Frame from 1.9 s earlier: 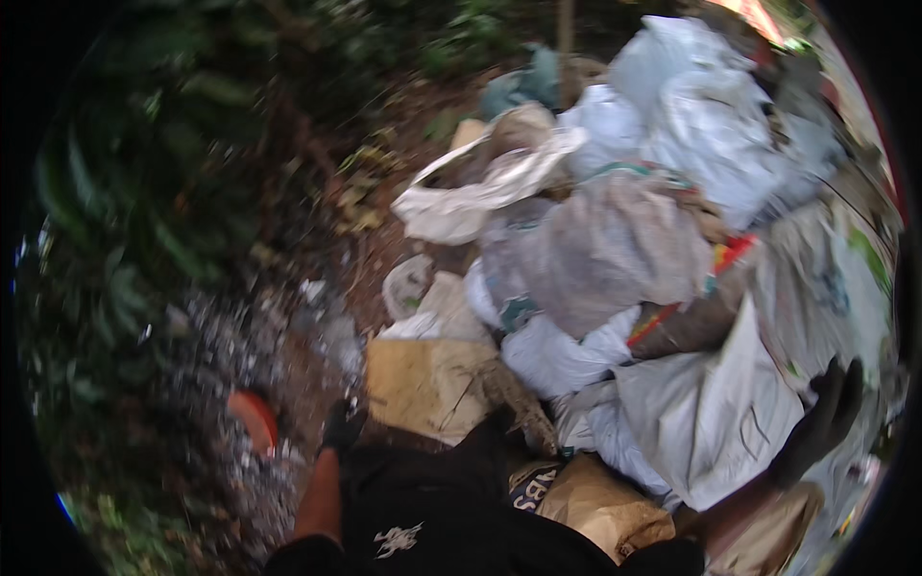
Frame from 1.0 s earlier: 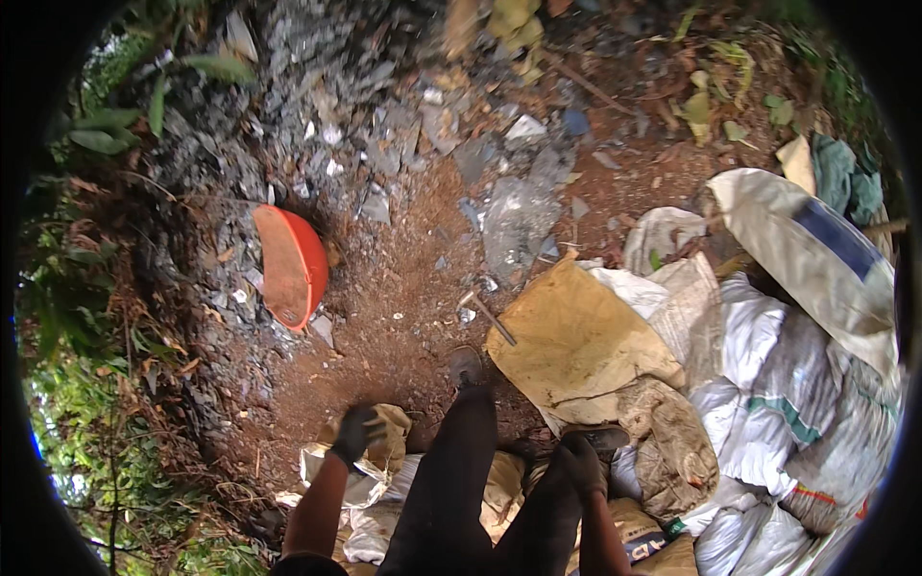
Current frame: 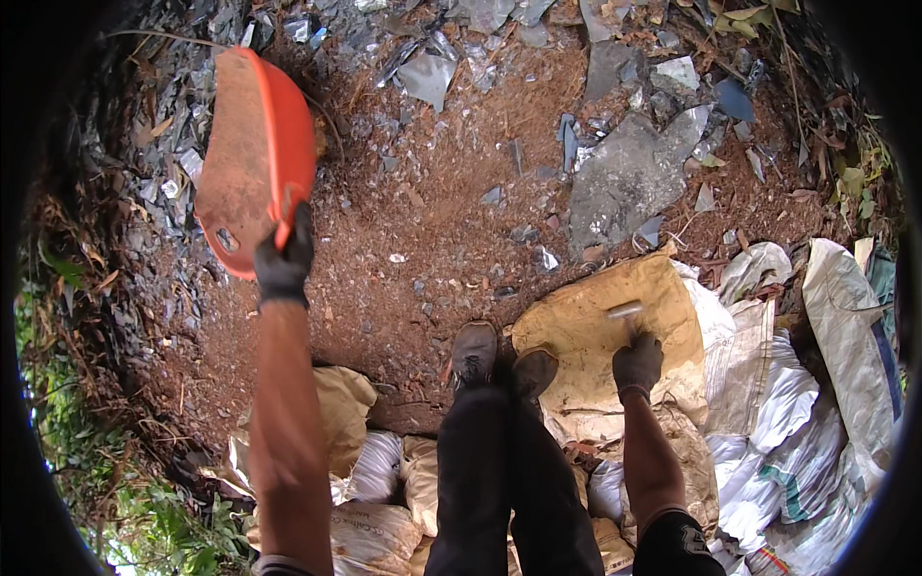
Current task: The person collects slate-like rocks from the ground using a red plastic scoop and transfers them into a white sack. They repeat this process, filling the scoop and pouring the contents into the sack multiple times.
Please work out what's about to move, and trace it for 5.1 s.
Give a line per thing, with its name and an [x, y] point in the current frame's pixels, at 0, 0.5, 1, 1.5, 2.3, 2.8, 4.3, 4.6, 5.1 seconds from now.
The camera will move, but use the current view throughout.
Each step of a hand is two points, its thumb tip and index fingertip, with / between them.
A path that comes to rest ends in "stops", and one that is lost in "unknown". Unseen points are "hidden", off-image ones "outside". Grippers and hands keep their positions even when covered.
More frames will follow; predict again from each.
red plastic scoop: [256, 161] [393, 351] [407, 381] [406, 371] [396, 364] [409, 359] [461, 318] [463, 310] [482, 309]
large grey slate slab: [631, 179] [631, 179] [631, 179] [631, 179] [631, 179] [631, 179] [551, 197] [554, 232] [559, 238]
left hand: [297, 215]/[299, 212] [355, 449]/[346, 434] [356, 465]/[341, 453] [349, 447]/[333, 431] [349, 423]/[346, 416] [344, 426]/[336, 404] [388, 361]/[383, 345] [390, 360]/[376, 346] [527, 232]/[491, 203]
right hand: [623, 345]/[633, 336] [508, 284]/[498, 248] [518, 278]/[514, 269] [512, 309]/[500, 297] [496, 310]/[489, 284] [520, 312]/[513, 292] [522, 236]/[518, 235] [556, 321]/[567, 317] [622, 350]/[626, 348]

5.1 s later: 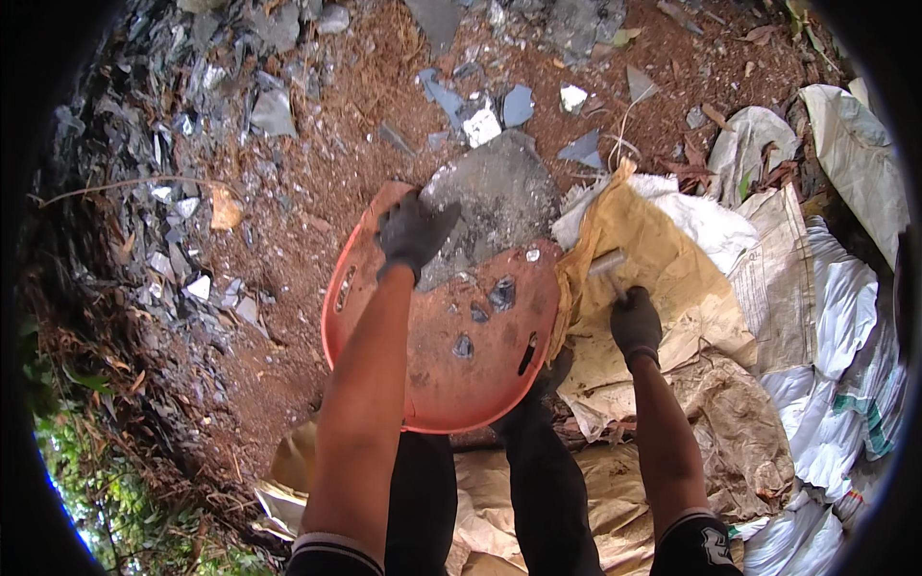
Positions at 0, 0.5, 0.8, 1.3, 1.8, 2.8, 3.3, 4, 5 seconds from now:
red plastic scoop: [444, 317] [444, 317] [444, 317] [444, 317] [444, 317] [455, 311] [500, 270] [505, 252] [544, 307]
small metal hammer: [614, 275] [516, 343] [472, 317] [436, 356] [452, 380] [554, 282] [602, 222] [695, 128] [695, 128]
large grey slate slab: [487, 206] [433, 315] [425, 319] hidden hidden hidden hidden hidden hidden
left hand: [453, 214]/[412, 201] [405, 335]/[405, 350] [398, 342]/[405, 347] [399, 346]/[400, 354] [408, 367]/[378, 358] [359, 283]/[359, 289] [387, 241]/[397, 259] [399, 170]/[431, 169] [427, 338]/[432, 321]
right hand: [626, 303]/[632, 299] [518, 371]/[518, 370] [471, 352]/[476, 355] [457, 386]/[471, 389] [476, 407]/[491, 408] [549, 335]/[553, 332] [608, 271]/[613, 266] [586, 162]/[585, 118] [462, 206]/[429, 219]

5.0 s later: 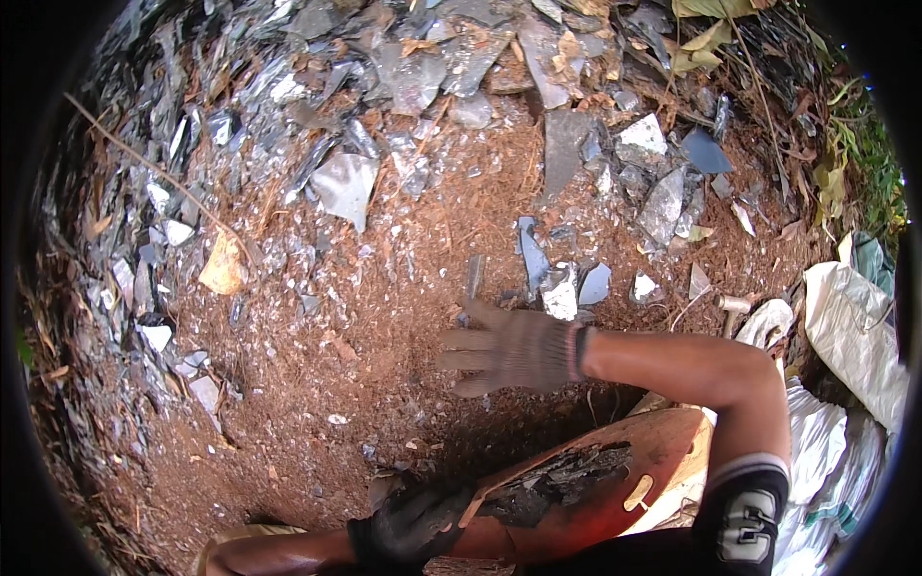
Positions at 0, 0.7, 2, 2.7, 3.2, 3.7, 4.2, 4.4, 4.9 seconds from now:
red plastic scoop: [576, 490] [568, 477] [531, 440] [502, 437] [533, 404] [530, 400] [547, 380] [535, 372] [552, 375]
left hand: [458, 518]/[468, 502] [465, 514]/[466, 485] [410, 452]/[381, 407] [396, 457]/[397, 429] [431, 412]/[442, 382] [427, 342]/[435, 358] [434, 334]/[405, 335] [430, 328]/[404, 344] [452, 327]/[412, 329]
right hand: [505, 377]/[467, 384] [558, 330]/[535, 304] [589, 285]/[582, 232] [603, 459]/[632, 424] [650, 398]/[664, 375] [651, 380]/[655, 375] [672, 344]/[680, 329] [674, 198]/[699, 191] [595, 251]/[595, 219]

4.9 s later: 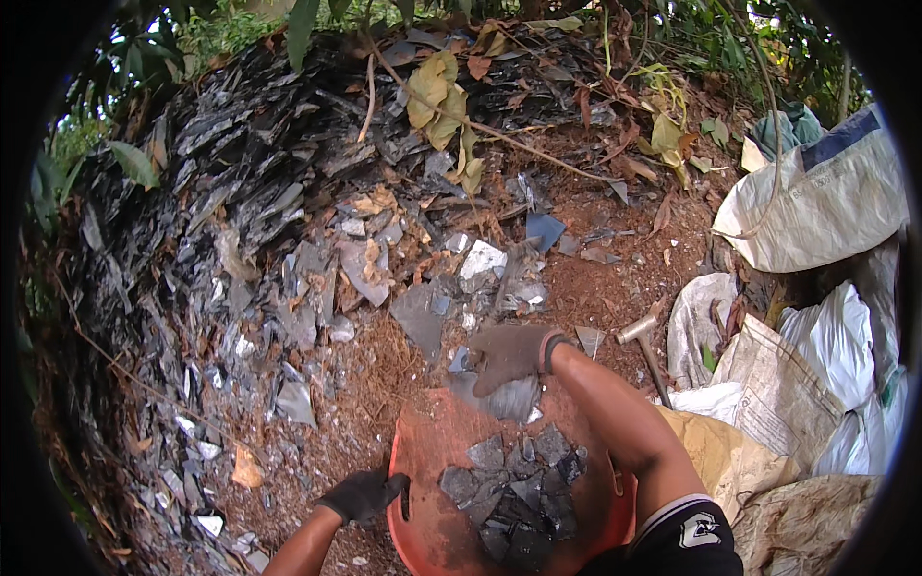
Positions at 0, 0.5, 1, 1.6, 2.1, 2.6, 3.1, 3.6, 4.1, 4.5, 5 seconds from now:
sprig of yellow leaves: [442, 112] [442, 112] [442, 112] [501, 314] [422, 388] [220, 36] hidden hidden hidden hidden hidden
white triangular shard: [483, 259] [483, 284] [480, 358] [474, 466] stops
left hand: [405, 471]/[389, 482] [438, 319]/[426, 286] [478, 476]/[490, 460] [495, 373]/[510, 356] [477, 447]/[483, 431] [173, 124]/[156, 83] [362, 480]/[347, 436] [616, 411]/[603, 373] [495, 314]/[467, 245] [326, 291]/[276, 265] [345, 304]/[311, 256]
right hand: [482, 375]/[483, 349] [505, 290]/[498, 274] [538, 450]/[527, 430] [531, 381]/[529, 351] [565, 407]/[568, 400] [623, 437]/[630, 438] [643, 458]/[659, 434] [624, 496]/[637, 473] [566, 425]/[574, 404] [398, 275]/[408, 269] [382, 292]/[386, 275]

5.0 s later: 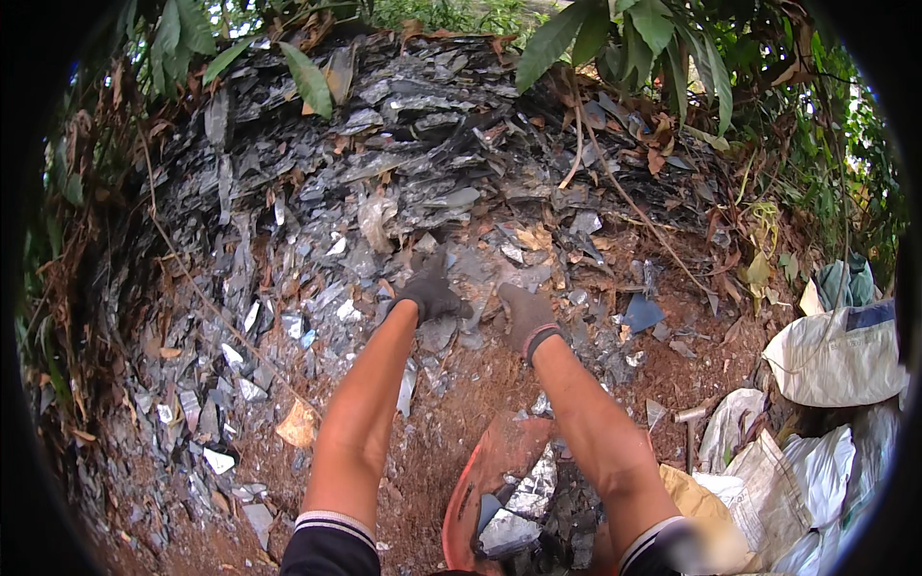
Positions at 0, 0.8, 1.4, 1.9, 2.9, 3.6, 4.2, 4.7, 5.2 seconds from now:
red plastic scoop: [519, 497] [519, 497] [519, 497] [519, 497] [519, 497] [555, 518] [574, 494] [593, 439] [603, 433]
sickle with pale handle: hidden hidden hidden hidden [692, 496] [672, 502] [698, 450] [681, 342] [647, 324]
left hand: [474, 311]/[447, 252] [562, 531]/[577, 474] [469, 443]/[458, 427] [529, 510]/[522, 498] [514, 520]/[509, 475] [473, 485]/[469, 507] [479, 436]/[487, 461] [511, 413]/[505, 422] [470, 320]/[415, 296]
right hand: [504, 312]/[513, 298] [596, 503]/[589, 496] [647, 509]/[655, 503] outside [682, 515]/[689, 492] [639, 535]/[649, 527] [667, 479]/[674, 476] [689, 391]/[702, 387] [565, 297]/[567, 292]

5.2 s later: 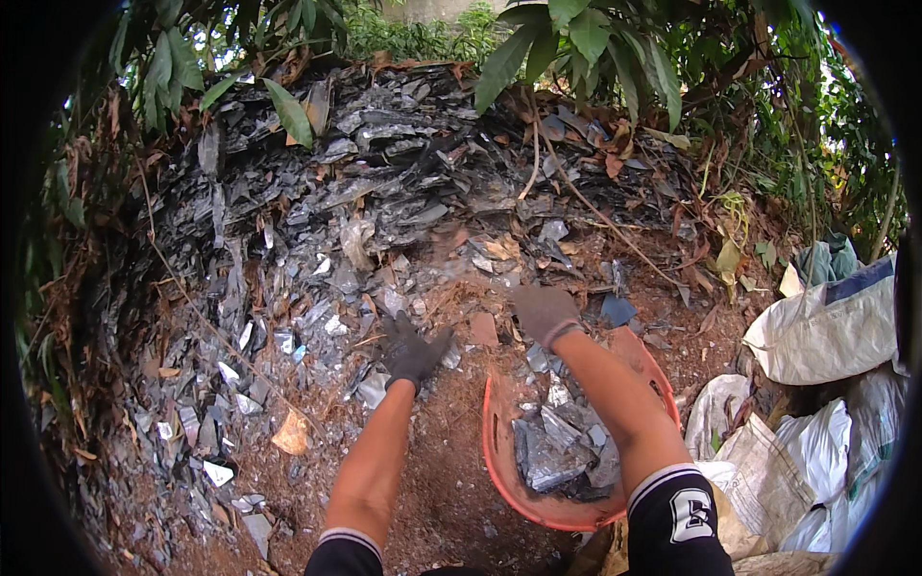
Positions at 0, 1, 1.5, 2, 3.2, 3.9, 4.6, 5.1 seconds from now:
sickle with pale handle: [612, 323] [539, 297] hidden hidden [547, 302] [555, 315] [613, 279] hidden
left hand: [445, 333]/[394, 315] [340, 571]/[278, 521] [546, 474]/[514, 440] [591, 460]/[559, 419] [571, 475]/[536, 425] [587, 483]/[555, 434] [569, 497]/[536, 446] [587, 494]/[558, 448]
right hand: [530, 305]/[532, 301] [524, 332]/[527, 322] [509, 329]/[513, 323] [621, 437]/[626, 425] [558, 349]/[563, 342] [570, 360]/[580, 357] [614, 313]/[625, 308] [603, 347]/[614, 342]

